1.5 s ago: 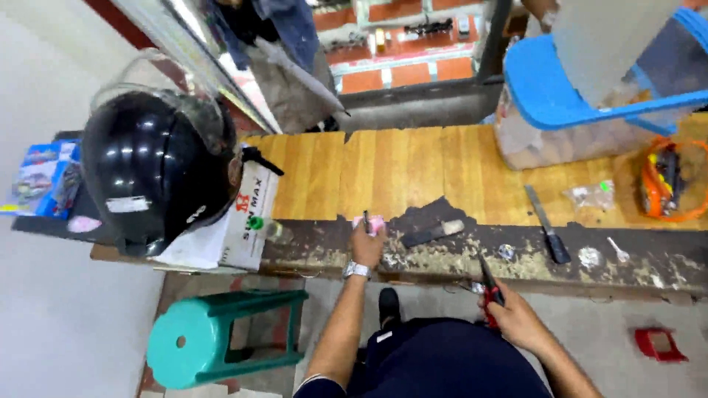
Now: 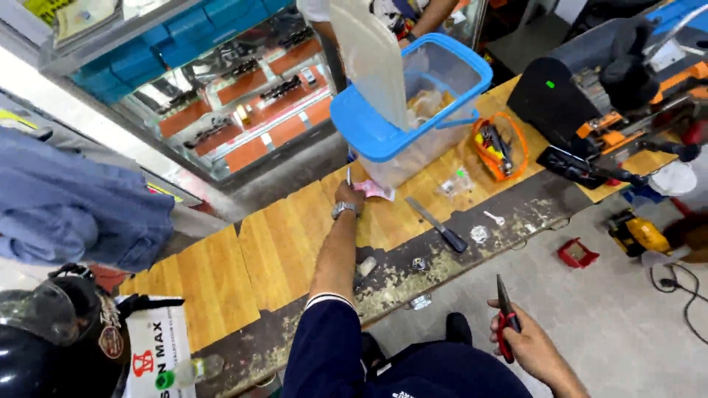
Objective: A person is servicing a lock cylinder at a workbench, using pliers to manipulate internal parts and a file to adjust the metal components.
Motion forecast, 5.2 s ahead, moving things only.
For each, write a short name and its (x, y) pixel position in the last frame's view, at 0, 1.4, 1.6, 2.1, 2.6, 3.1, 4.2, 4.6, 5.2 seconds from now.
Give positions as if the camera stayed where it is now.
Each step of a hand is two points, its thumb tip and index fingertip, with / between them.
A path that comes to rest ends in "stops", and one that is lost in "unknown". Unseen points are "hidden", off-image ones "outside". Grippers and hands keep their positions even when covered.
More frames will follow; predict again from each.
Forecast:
red-handled needle-nose pliers: (507, 315) (516, 319) (518, 319) (512, 315) (511, 322) (477, 307) (406, 336) (415, 322) (462, 289)
metal lock cylinder: (350, 177) (363, 188) (365, 185) (340, 177) (343, 150) hidden (362, 314) (373, 307) (367, 300)
left hand: (361, 193)/(355, 190) (385, 196)/(360, 195) (388, 194)/(361, 194) (353, 166)/(356, 172) (368, 147)/(367, 151) (410, 259)/(416, 260) (361, 319)/(365, 307) (372, 310)/(375, 298) (366, 308)/(370, 294)
right hand: (506, 325)/(487, 305) (515, 332)/(495, 311) (517, 331)/(498, 310) (512, 329)/(492, 306) (511, 337)/(491, 312) (477, 317)/(459, 298) (424, 350)/(404, 355) (431, 339)/(409, 335) (466, 311)/(445, 310)

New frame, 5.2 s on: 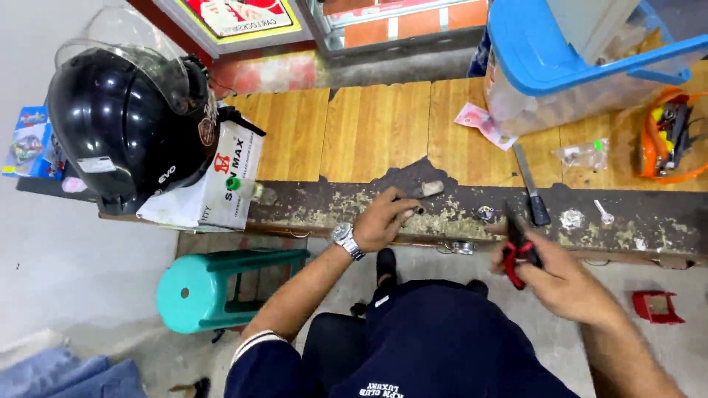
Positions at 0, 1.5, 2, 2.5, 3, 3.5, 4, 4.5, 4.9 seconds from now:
red-handled needle-nose pliers: (518, 244) (455, 250) (456, 252) (495, 264) (479, 251) (497, 222) (486, 177) (482, 173) (482, 173)
metal lock cylinder: (415, 209) (418, 210) (416, 206) (389, 198) (396, 198) (399, 201) (404, 194) (403, 195) (418, 199)
left hand: (411, 215)/(421, 206) (412, 211)/(425, 205) (422, 219)/(430, 210) (394, 208)/(397, 199) (391, 200)/(406, 195) (399, 206)/(410, 198) (405, 202)/(405, 188) (406, 201)/(403, 189) (419, 204)/(419, 194)
right hand: (509, 265)/(487, 253) (467, 269)/(445, 266) (466, 271)/(444, 259) (496, 275)/(473, 265) (480, 262)/(462, 263) (489, 243)/(489, 224) (480, 186)/(490, 174) (432, 190)/(432, 178) (436, 195)/(433, 190)

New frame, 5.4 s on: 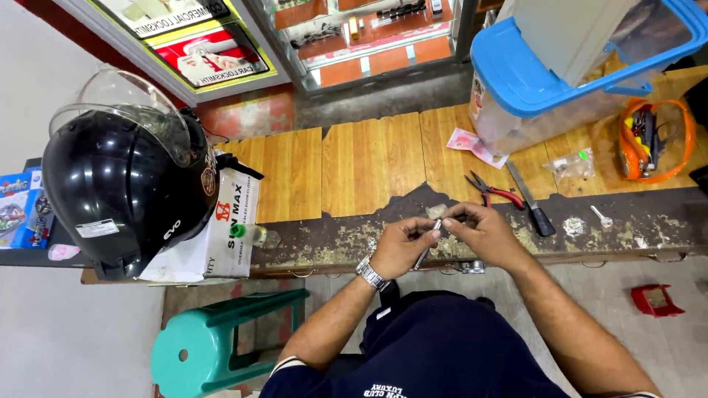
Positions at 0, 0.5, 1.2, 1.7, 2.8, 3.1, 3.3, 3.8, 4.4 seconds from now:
right hand: (445, 221)/(443, 218) (447, 214)/(441, 220) (445, 215)/(440, 220) (491, 202)/(488, 201) (441, 228)/(437, 220) (439, 228)/(438, 219) (441, 228)/(441, 221) (477, 208)/(494, 190) (490, 207)/(500, 192)

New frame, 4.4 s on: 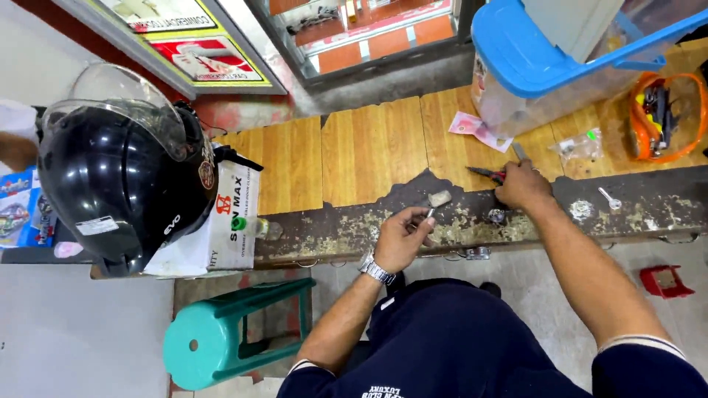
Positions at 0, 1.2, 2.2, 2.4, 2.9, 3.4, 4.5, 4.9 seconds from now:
red-handled needle-nose pliers: (496, 176) (466, 241) (465, 251) (463, 252) (462, 249) (462, 250) (466, 245) (468, 235)
metal lock cylinder: (428, 216) (417, 217) (419, 228) (418, 229) (415, 228) (415, 228) (419, 231) (404, 221)
left hand: (431, 220)/(430, 213) (424, 224)/(424, 219) (425, 233)/(431, 229) (421, 234)/(429, 232) (418, 234)/(424, 230) (419, 232)/(424, 230) (421, 229)/(424, 233) (409, 225)/(413, 225)
right hand: (494, 190)/(504, 174) (482, 259)/(468, 253) (482, 265)/(473, 263) (479, 265)/(471, 265) (479, 261)/(467, 263) (478, 263)/(468, 265) (475, 257)/(471, 263) (474, 251)/(466, 253)

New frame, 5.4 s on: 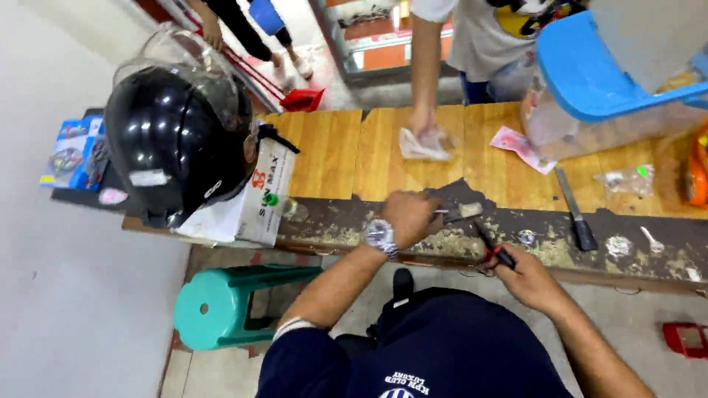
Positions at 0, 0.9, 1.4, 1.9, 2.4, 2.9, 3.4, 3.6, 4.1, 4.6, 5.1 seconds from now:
red-handled needle-nose pliers: (493, 249) (474, 253) (472, 245) (473, 249) (505, 198) (480, 240) (499, 254) (496, 250) (434, 242) (424, 241) (442, 256)
metal lock cylinder: (439, 211) hidden hidden hidden (429, 259) (416, 254) (445, 232) (439, 228) (411, 241) stops
left hand: (444, 221)/(441, 211) (458, 224)/(451, 226) (455, 225)/(449, 229) (453, 227)/(438, 236) (439, 258)/(435, 258) (434, 249)/(417, 265) (462, 232)/(442, 247) (459, 226)/(440, 241) (410, 239)/(417, 241) (405, 244)/(412, 251) (413, 237)/(420, 236)
right hand: (498, 267)/(486, 264) (484, 269)/(485, 260) (483, 259)/(487, 245) (485, 266)/(487, 252) (501, 219)/(510, 202) (482, 256)/(476, 254) (493, 268)/(486, 257) (489, 263)/(483, 250) (421, 246)/(425, 243) (413, 242)/(416, 244) (430, 258)/(434, 248)

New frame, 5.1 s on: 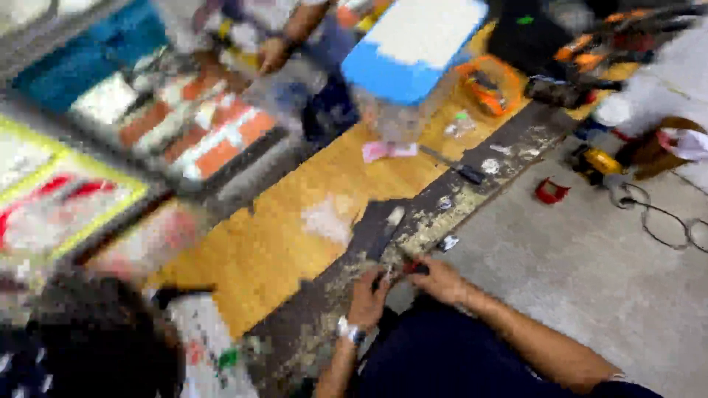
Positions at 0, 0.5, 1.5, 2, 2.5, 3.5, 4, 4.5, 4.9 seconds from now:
red-handled needle-nose pliers: (412, 268) (411, 267) (407, 238) (412, 217) (393, 183) (398, 184) stops
metal lock cylinder: (381, 277) (373, 258) (384, 253) (372, 265) (363, 274) (383, 237) (363, 235) (382, 227) (391, 215)
black-handled flat file: (452, 165) (452, 165) (452, 165) (452, 165) (452, 165) (413, 230) (419, 245) (427, 226) (404, 210)
left hand: (386, 272)/(387, 267) (376, 258)/(380, 251) (386, 253)/(391, 246) (374, 265)/(380, 259) (371, 267)/(366, 261) (385, 227)/(390, 226) (362, 231)/(369, 229) (386, 226)/(386, 221) (396, 219)/(391, 211)
right hand: (407, 277)/(402, 267) (414, 277)/(413, 280) (395, 248)/(394, 239) (408, 235)/(409, 226) (391, 196)/(397, 178) (432, 244)/(416, 227) (438, 252)/(417, 240) (436, 232)/(422, 218) (421, 227)/(411, 214)

